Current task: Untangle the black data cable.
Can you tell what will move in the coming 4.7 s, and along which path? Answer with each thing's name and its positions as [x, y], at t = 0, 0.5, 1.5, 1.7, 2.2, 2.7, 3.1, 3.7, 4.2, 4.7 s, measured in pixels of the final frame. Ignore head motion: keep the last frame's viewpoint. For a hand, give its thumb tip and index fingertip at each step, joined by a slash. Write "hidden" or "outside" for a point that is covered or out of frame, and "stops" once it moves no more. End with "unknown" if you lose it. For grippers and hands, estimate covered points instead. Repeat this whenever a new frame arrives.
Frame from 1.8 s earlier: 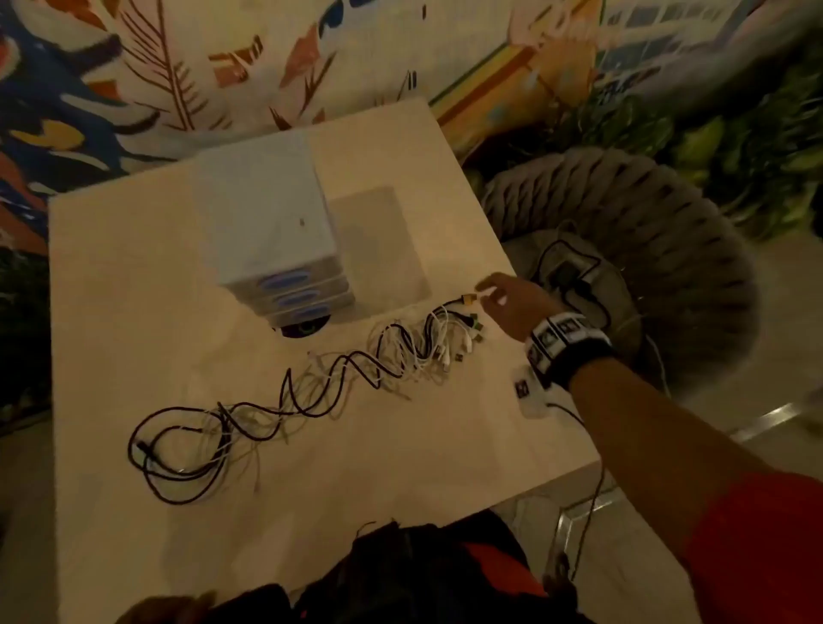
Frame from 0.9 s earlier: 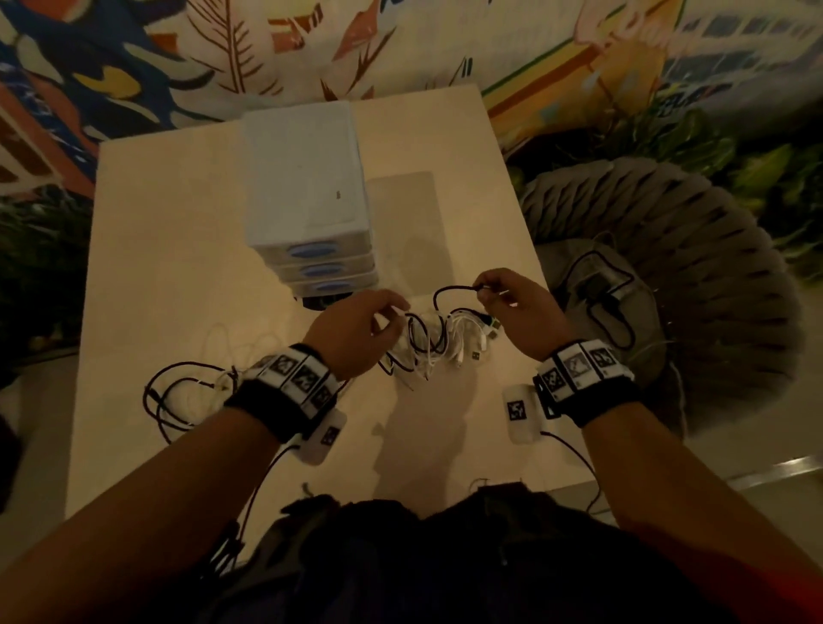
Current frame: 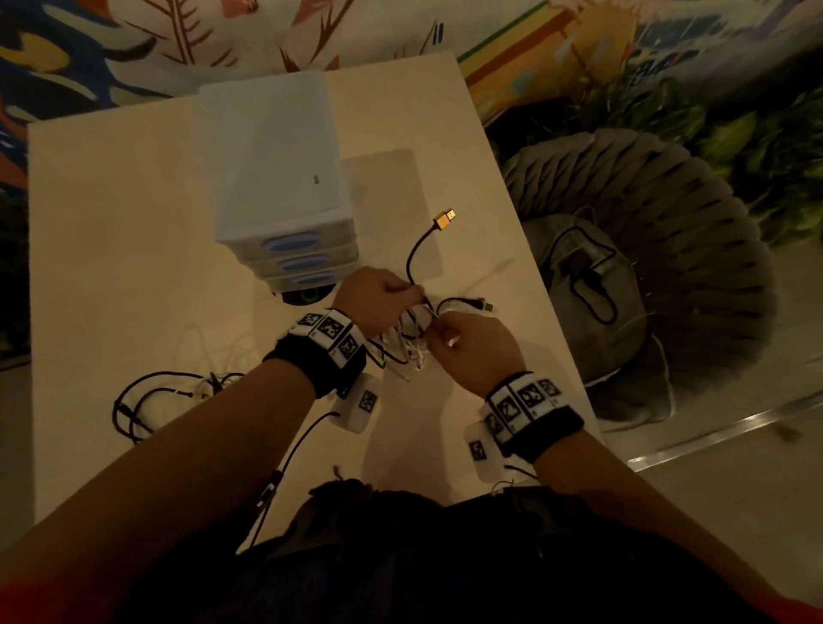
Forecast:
black cable with gold plugs: [411, 277] [435, 296] [423, 351] [429, 343] [413, 356] [397, 319] [387, 303] [381, 340] [345, 333] [325, 327]
short black cable: [418, 335] [412, 353] [404, 369] [404, 371] [394, 381] [398, 373] [398, 373] [396, 375] [383, 358] [359, 385]
bunch of white cables: [411, 335] [421, 334] [428, 331] [433, 330] [431, 321] [421, 347] [421, 347] [411, 347] [420, 350] [392, 351]
left hand: [423, 287]/[414, 303] [437, 301]/[431, 306] [439, 293]/[443, 304] [396, 345]/[415, 321] [402, 348]/[402, 335] [406, 324]/[406, 319] [395, 312]/[392, 311] [381, 411]/[374, 370] [330, 335]/[332, 327] [306, 321]/[326, 329]
right hand: [426, 331]/[432, 336] [443, 311]/[436, 305] [447, 331]/[435, 325] [471, 321]/[467, 293] [461, 348]/[459, 316] [443, 314]/[440, 312] [469, 303]/[453, 279] [415, 257]/[405, 273] [433, 301]/[425, 301] [364, 370]/[357, 353]

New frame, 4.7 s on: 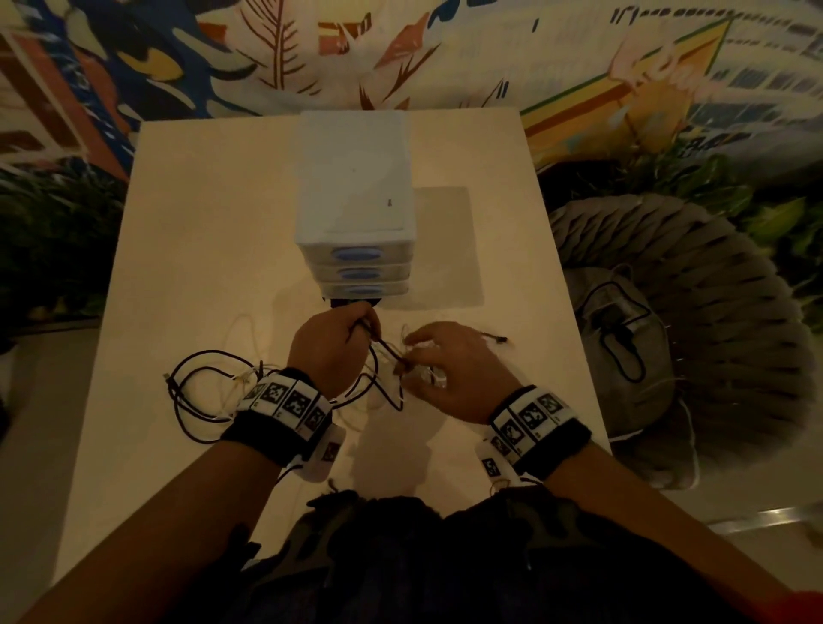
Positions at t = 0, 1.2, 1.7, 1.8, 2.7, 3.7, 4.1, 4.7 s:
black cable with gold plugs: [370, 335] [341, 268] [364, 317] [366, 317] [356, 301] [353, 325] [342, 331] [317, 325]
short black cable: [396, 392] [387, 355] [395, 376] [401, 372] [382, 351] [385, 352] [373, 386] [389, 375]
bunch of white cables: [431, 367] [420, 364] [431, 361] [431, 361] [424, 372] [422, 376] [401, 382] [411, 369]
left hand: [360, 325]/[375, 336] [335, 276]/[345, 301] [361, 356]/[349, 337] [359, 359]/[352, 356] [335, 335]/[334, 344] [337, 343]/[329, 358] [340, 339]/[341, 350] [278, 303]/[304, 320]
right hand: [404, 379]/[398, 363] [419, 339]/[403, 337] [447, 301]/[432, 299] [462, 286]/[447, 287] [410, 342]/[402, 339] [467, 312]/[463, 296] [364, 355]/[357, 338] [407, 339]/[403, 314]

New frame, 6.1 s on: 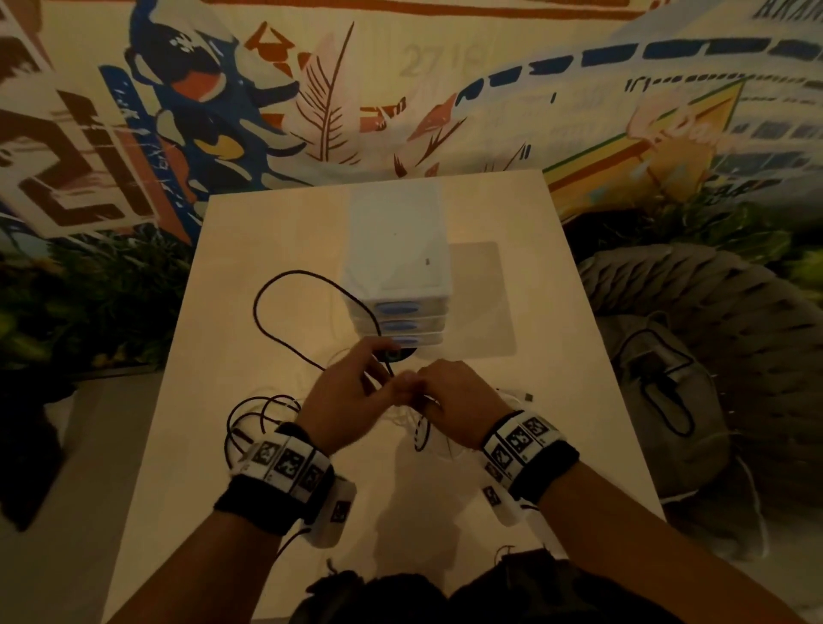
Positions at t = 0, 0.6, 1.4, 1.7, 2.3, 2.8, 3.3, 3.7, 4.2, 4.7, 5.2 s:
black cable with gold plugs: [309, 360] [300, 286] [306, 348] [326, 362] [338, 381] [323, 384] [332, 391] [330, 399] [349, 414] [331, 432] [340, 416]
short black cable: [422, 435] [425, 427] [425, 421] [425, 421] [425, 421] [370, 408] [391, 455] stops
bunch of white cables: [437, 422] [443, 427] [353, 455] stops
left hand: [416, 374]/[402, 348] [380, 340]/[381, 329] [344, 394]/[332, 398] [355, 431]/[344, 415] [345, 406]/[330, 418] [312, 362]/[314, 381] [339, 442]/[329, 455] [328, 455]/[331, 454] [342, 451]/[336, 441] [319, 421]/[324, 419] [335, 422]/[330, 427]
right hand: [404, 396]/[412, 401] [418, 398]/[413, 393] [528, 325]/[516, 341] [553, 365]/[541, 373] [541, 367]/[537, 369] [332, 417]/[334, 374] [406, 361]/[396, 346] [362, 346]/[361, 363] [383, 327]/[378, 326] [378, 360]/[379, 375] [391, 357]/[393, 349]

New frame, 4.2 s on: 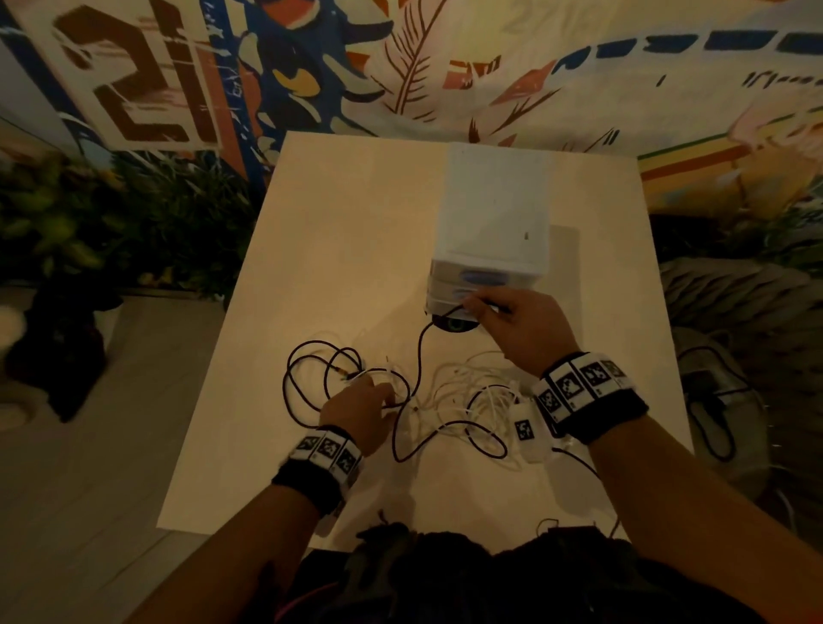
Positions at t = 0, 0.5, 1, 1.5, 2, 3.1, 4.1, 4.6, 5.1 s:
black cable with gold plugs: [417, 376] [401, 390] [416, 376] [404, 345] [391, 330] [419, 295] [435, 247] [413, 284] [390, 231]
left hand: [399, 409]/[392, 399] [393, 377]/[395, 376] [418, 381]/[407, 385] [398, 358]/[401, 363] [371, 328]/[374, 317] [434, 336]/[443, 322] [446, 365]/[459, 327] [397, 289]/[387, 301] [334, 225]/[343, 242]
right hand: [475, 296]/[466, 294] [457, 328]/[455, 343] [475, 327]/[473, 320] [462, 364]/[464, 328] [425, 365]/[429, 366] [451, 341]/[438, 351] [458, 347]/[452, 354] [478, 333]/[476, 349] [502, 328]/[492, 341]

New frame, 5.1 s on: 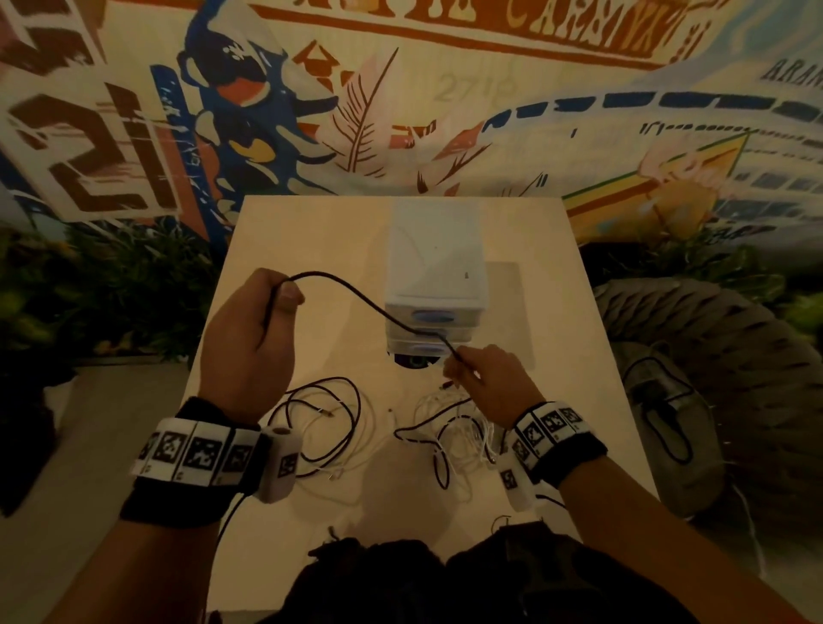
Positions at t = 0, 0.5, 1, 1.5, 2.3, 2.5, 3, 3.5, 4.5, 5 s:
black cable with gold plugs: [341, 283] [361, 312] [347, 352] [345, 342] [422, 352] [416, 280] [371, 368] [422, 311] [404, 370] [464, 461]
left hand: [286, 284]/[297, 298] [310, 341]/[298, 348] [349, 278]/[364, 314] [310, 273]/[330, 308] [371, 411]/[367, 382] [343, 366]/[356, 367] [383, 334]/[385, 301] [323, 363]/[329, 362] [306, 299]/[328, 310] [461, 382]/[448, 373]
right hand: [452, 360]/[447, 372] [617, 301]/[599, 305] [386, 391]/[379, 369] [360, 348]/[349, 403] [458, 277]/[474, 302] [444, 307]/[455, 299] [376, 341]/[372, 366] [428, 278]/[427, 312] [489, 342]/[485, 328] [473, 381]/[436, 354]

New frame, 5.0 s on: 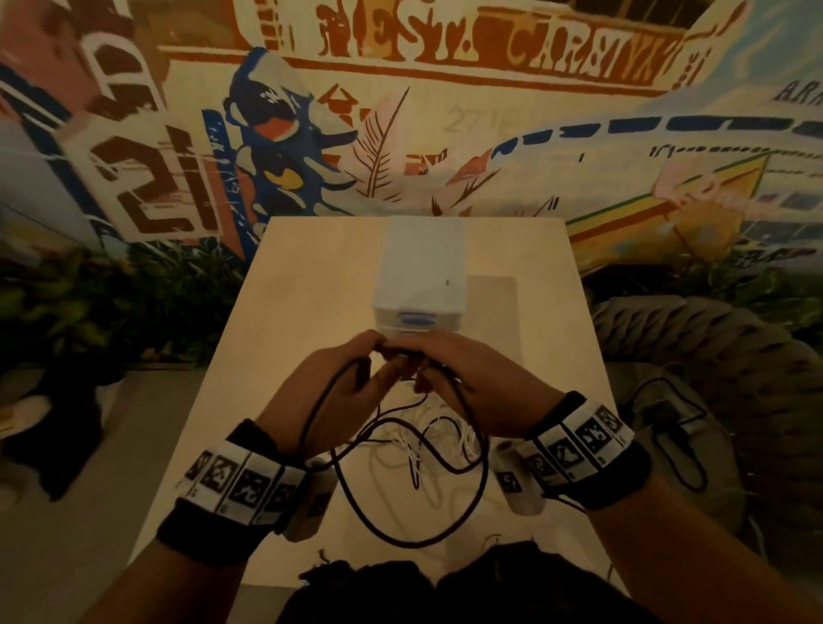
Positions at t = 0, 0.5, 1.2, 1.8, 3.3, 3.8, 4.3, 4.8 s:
black cable with gold plugs: [405, 431] [360, 449] [279, 492] [262, 503] [280, 461] [279, 405] [282, 494] [309, 422]
left hand: [404, 360]/[397, 354] [301, 319]/[330, 353] [293, 492]/[332, 424] [283, 381]/[330, 382] [303, 409]/[308, 433] unknown
right hand: [421, 363]/[388, 337] [501, 458]/[456, 449] [358, 366]/[334, 381] [286, 415]/[280, 428] [285, 458]/[279, 497] [376, 534]/[391, 577] [414, 451]/[409, 461] [327, 477]/[371, 420]

